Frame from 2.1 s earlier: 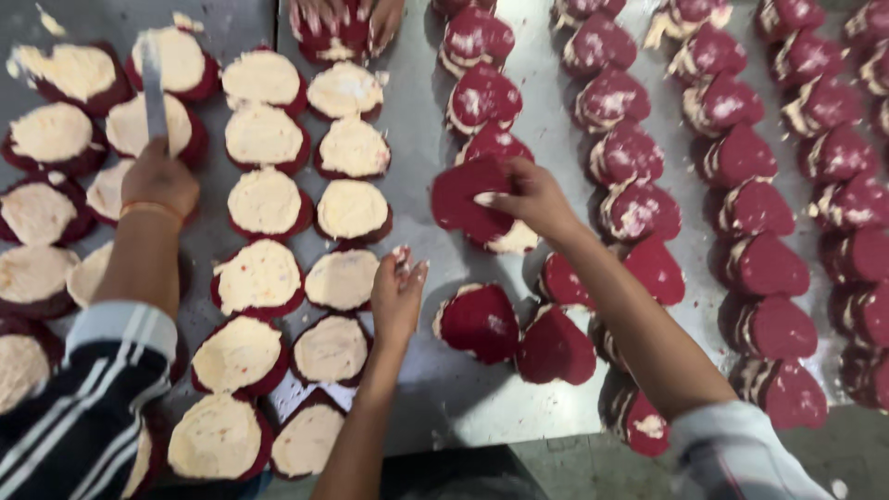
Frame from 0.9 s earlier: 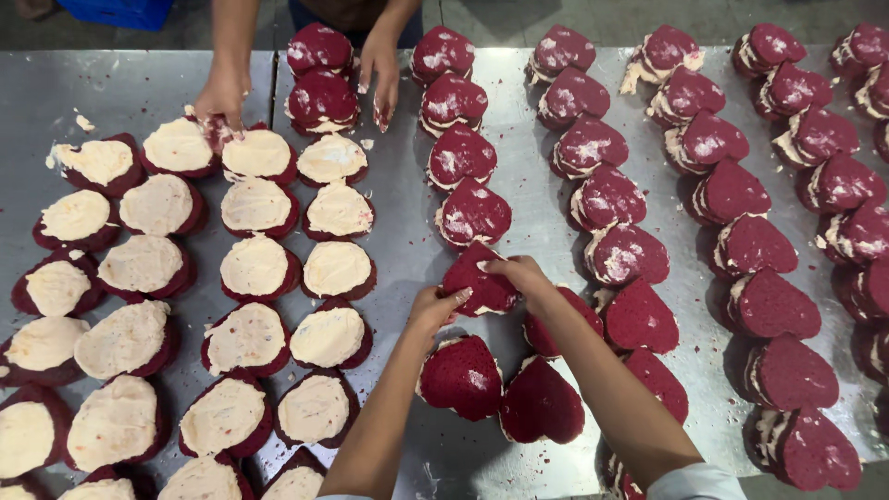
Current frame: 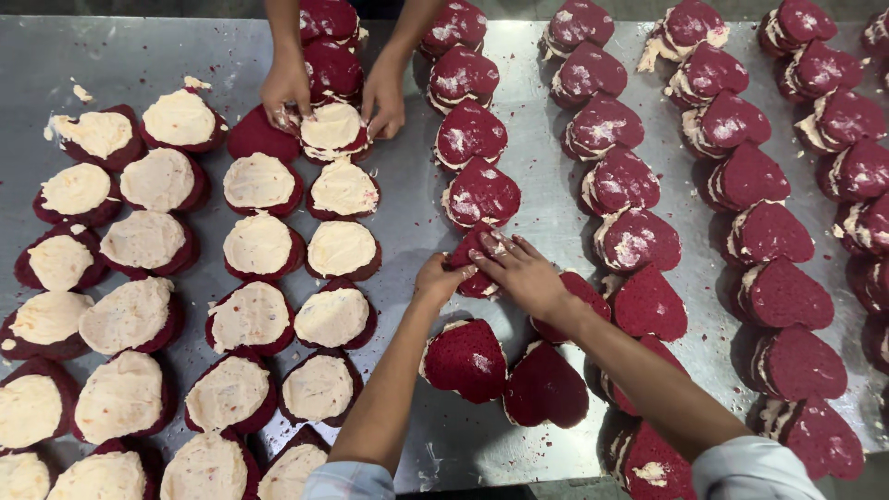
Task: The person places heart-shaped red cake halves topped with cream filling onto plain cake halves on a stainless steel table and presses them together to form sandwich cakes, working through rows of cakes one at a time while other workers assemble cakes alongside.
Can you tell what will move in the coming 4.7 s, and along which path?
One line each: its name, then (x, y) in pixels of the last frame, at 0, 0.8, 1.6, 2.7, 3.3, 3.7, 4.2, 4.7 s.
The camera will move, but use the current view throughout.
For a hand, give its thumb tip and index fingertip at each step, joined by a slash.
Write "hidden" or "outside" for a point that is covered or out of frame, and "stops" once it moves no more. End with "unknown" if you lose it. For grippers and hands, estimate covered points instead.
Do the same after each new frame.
cream-topped heart cake layer: (206, 469) (206, 469) (206, 469) (228, 468) (331, 439) (328, 429) (322, 447) (341, 440)
left hand: (476, 266)/(457, 257) (466, 254)/(456, 239) (407, 286)/(404, 280) (223, 469)/(257, 452) (281, 466)/(288, 457) (292, 445)/(303, 443) (285, 471)/(291, 462) (226, 480)/(219, 467)
right hand: (497, 283)/(475, 251) (488, 295)/(483, 249) (515, 216)/(515, 199) (282, 457)/(284, 437) (367, 419)/(363, 404) (361, 417)/(362, 401) (343, 426)/(344, 403) (242, 457)/(269, 421)

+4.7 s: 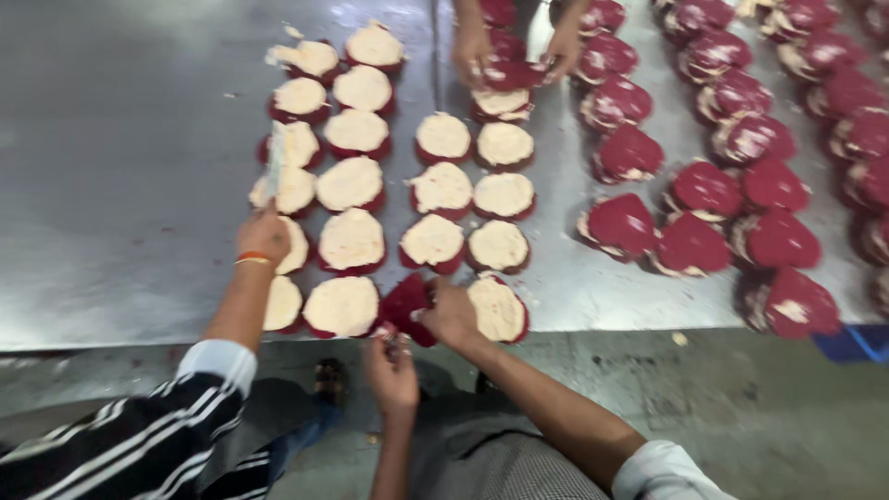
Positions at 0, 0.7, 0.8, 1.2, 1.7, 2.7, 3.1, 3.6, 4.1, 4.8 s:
plain red heart cake layer: (407, 308) (489, 309) (488, 310) (484, 315) (552, 304) (604, 274) stops
cream-topped heart cake base: hidden hidden hidden (486, 335) (543, 318) (608, 297) hidden hidden hidden hidden
cream-topped heart cake layer: (432, 242) (432, 242) (432, 242) (432, 242) (432, 242) (432, 242) (433, 243) (430, 245) (467, 247) (500, 250)
left hand: (404, 336)/(393, 329) (472, 323)/(461, 315) (471, 325)/(457, 317) (464, 326)/(451, 315) (503, 322)/(492, 304) (441, 290)/(423, 284) (416, 253)/(412, 257) (383, 250)/(400, 260) (430, 264)/(429, 254) (463, 260)/(440, 237)
right hand: (417, 317)/(433, 294) (505, 305)/(515, 281) (506, 306)/(519, 283) (495, 314)/(500, 312) (566, 304)/(568, 300) (533, 282)/(540, 255) (447, 270)/(461, 262) (448, 256)/(459, 257) (485, 272)/(488, 257) (546, 269)/(544, 237)

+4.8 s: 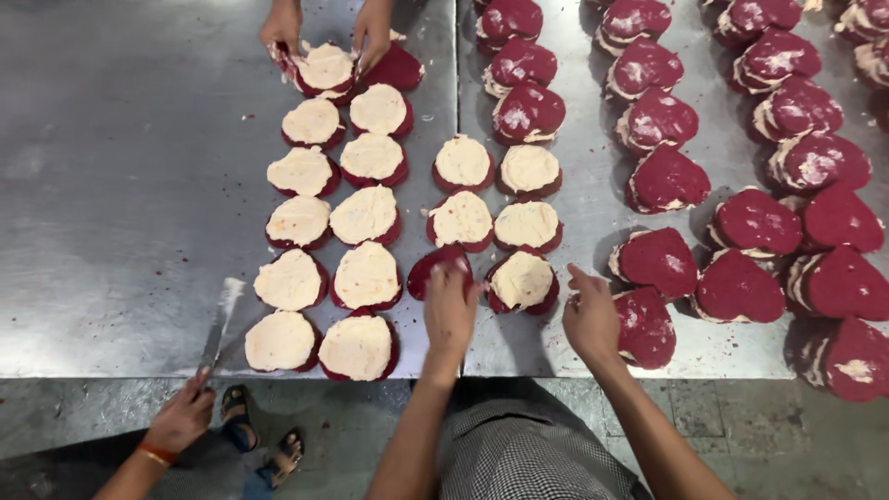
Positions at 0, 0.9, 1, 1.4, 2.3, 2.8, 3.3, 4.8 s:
plain red heart cake layer: (435, 269) (520, 275) (528, 276) (519, 281) (516, 277) (504, 280) (565, 253) (741, 155)
cream-topped heart cake base: (524, 296) hidden hidden hidden hidden (501, 292) (562, 265) hidden
left hand: (482, 290)/(459, 265) (511, 277)/(506, 258) (512, 284)/(505, 257) (504, 300)/(478, 282) (478, 284)/(475, 280) (475, 276)/(478, 280) (477, 279)/(488, 274) (440, 251)/(420, 245)
right hand: (571, 303)/(570, 268) (539, 280)/(538, 261) (542, 276)/(542, 260) (535, 284)/(561, 261) (499, 311)/(516, 265) (519, 281)/(531, 278) (592, 256)/(596, 239) (518, 228)/(515, 210)

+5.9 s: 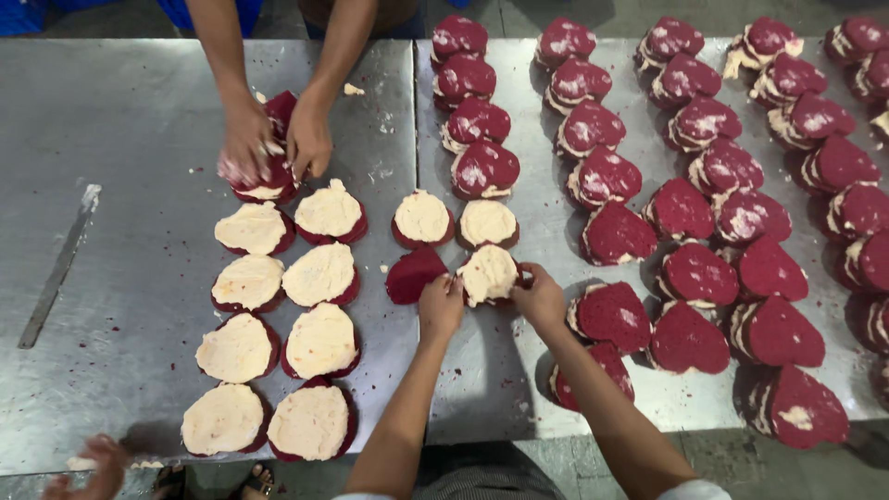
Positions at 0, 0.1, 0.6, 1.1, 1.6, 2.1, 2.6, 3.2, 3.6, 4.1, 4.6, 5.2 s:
plain red heart cake layer: (414, 275) (418, 270) (422, 287) (486, 263) (476, 274) (481, 274) (497, 280) (532, 287) (636, 214) (663, 142) (659, 150) (659, 150)
cream-topped heart cake base: (488, 282) (488, 282) (488, 282) hidden hidden hidden (503, 291) (551, 285) (633, 234) (661, 159) hidden hidden
left hand: (458, 270)/(449, 268) (439, 281)/(423, 271) (414, 293)/(393, 287) (470, 261)/(458, 252) (463, 277)/(448, 269) (456, 268)/(445, 268) (471, 262)/(475, 279) (499, 280)/(496, 280) (500, 273)/(498, 268) (421, 338)/(424, 336) (451, 337)/(450, 333) (406, 203)/(393, 208)
right hand: (510, 286)/(519, 264) (513, 291)/(521, 264) (523, 308)/(527, 290) (498, 266)/(500, 253) (479, 289)/(486, 254) (491, 270)/(502, 256) (503, 279)/(524, 270) (546, 297)/(551, 279) (666, 228)/(659, 217) (674, 143)/(668, 137) (698, 144)/(708, 139) (430, 243)/(429, 236)

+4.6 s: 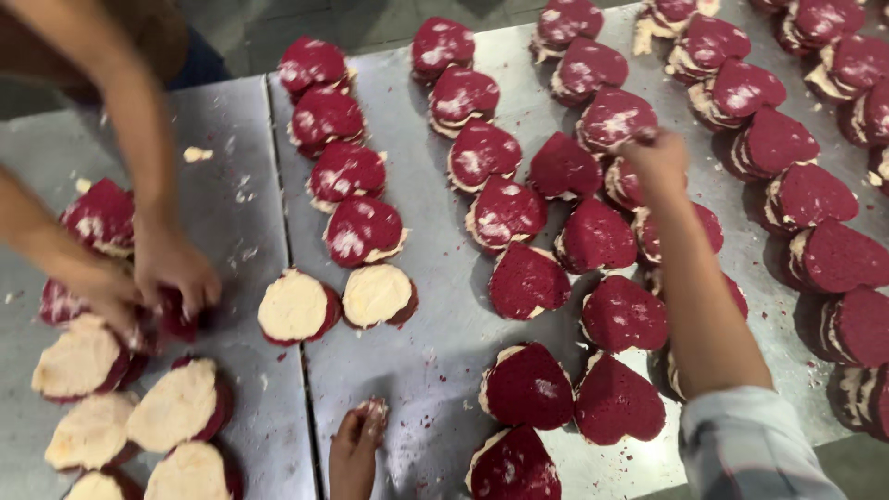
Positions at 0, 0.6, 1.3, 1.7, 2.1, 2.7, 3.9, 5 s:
cream-topped heart cake layer: (296, 307) (303, 301) (312, 298) (392, 285) (401, 281) (400, 279) hidden hidden
plain red heart cake layer: hidden hidden (297, 299) (297, 299) (297, 299) (321, 295) (384, 285) (381, 324)
left hand: (376, 412)/(379, 402) (287, 280)/(280, 282) (260, 285)/(293, 293) (359, 264)/(371, 278) (376, 274)/(376, 271) (338, 298)/(296, 280) (387, 276)/(366, 277) (370, 305)/(378, 308)
right hand: (612, 145)/(623, 136) (324, 320)/(324, 310) (345, 292)/(349, 283) (422, 283)/(429, 269) (429, 285)/(433, 273) (459, 310)/(461, 295) (406, 269)/(417, 268) (391, 338)/(407, 294)

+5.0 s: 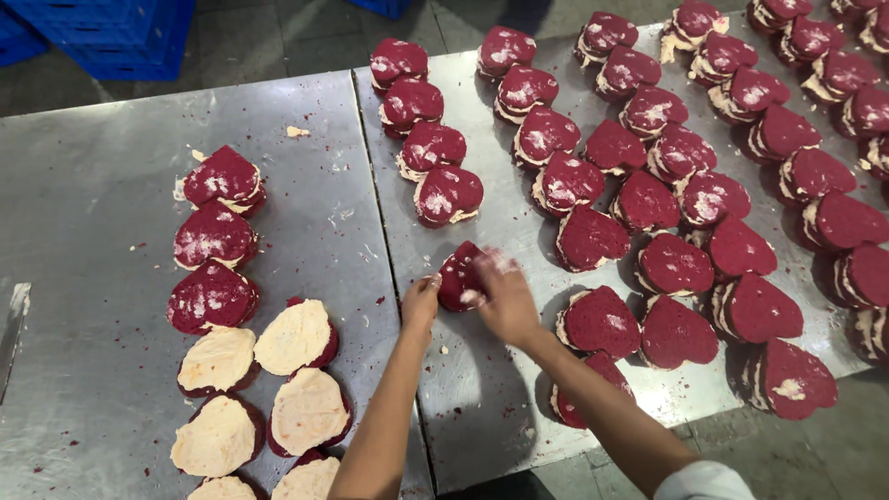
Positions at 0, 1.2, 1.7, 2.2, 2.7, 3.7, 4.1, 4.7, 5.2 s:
plain red heart cake layer: (464, 275) (466, 277) (504, 244) stops
cream-topped heart cake base: hidden (464, 288) (502, 258) (511, 252) hidden hidden hidden hidden hidden
cream-topped heart cake base: hidden hidden hidden outside (248, 487) (206, 498) outside (266, 480) hidden
cream-topped heart cake layer: hidden hidden hidden (312, 499) (312, 499) (312, 499) (322, 481) outside outside
left hand: (442, 268)/(445, 273) (432, 259)/(440, 283) (466, 221)/(479, 227) (373, 383)/(359, 365) (237, 491)/(212, 496) outside outside outside/(217, 498) (225, 487)/(255, 478)
right hand: (470, 289)/(481, 253) (485, 261)/(493, 264) (520, 246)/(547, 224) (468, 362)/(463, 352) (403, 438)/(404, 417) (387, 450)/(387, 433) (378, 455)/(378, 442) (345, 483)/(352, 470) (311, 479)/(319, 463)

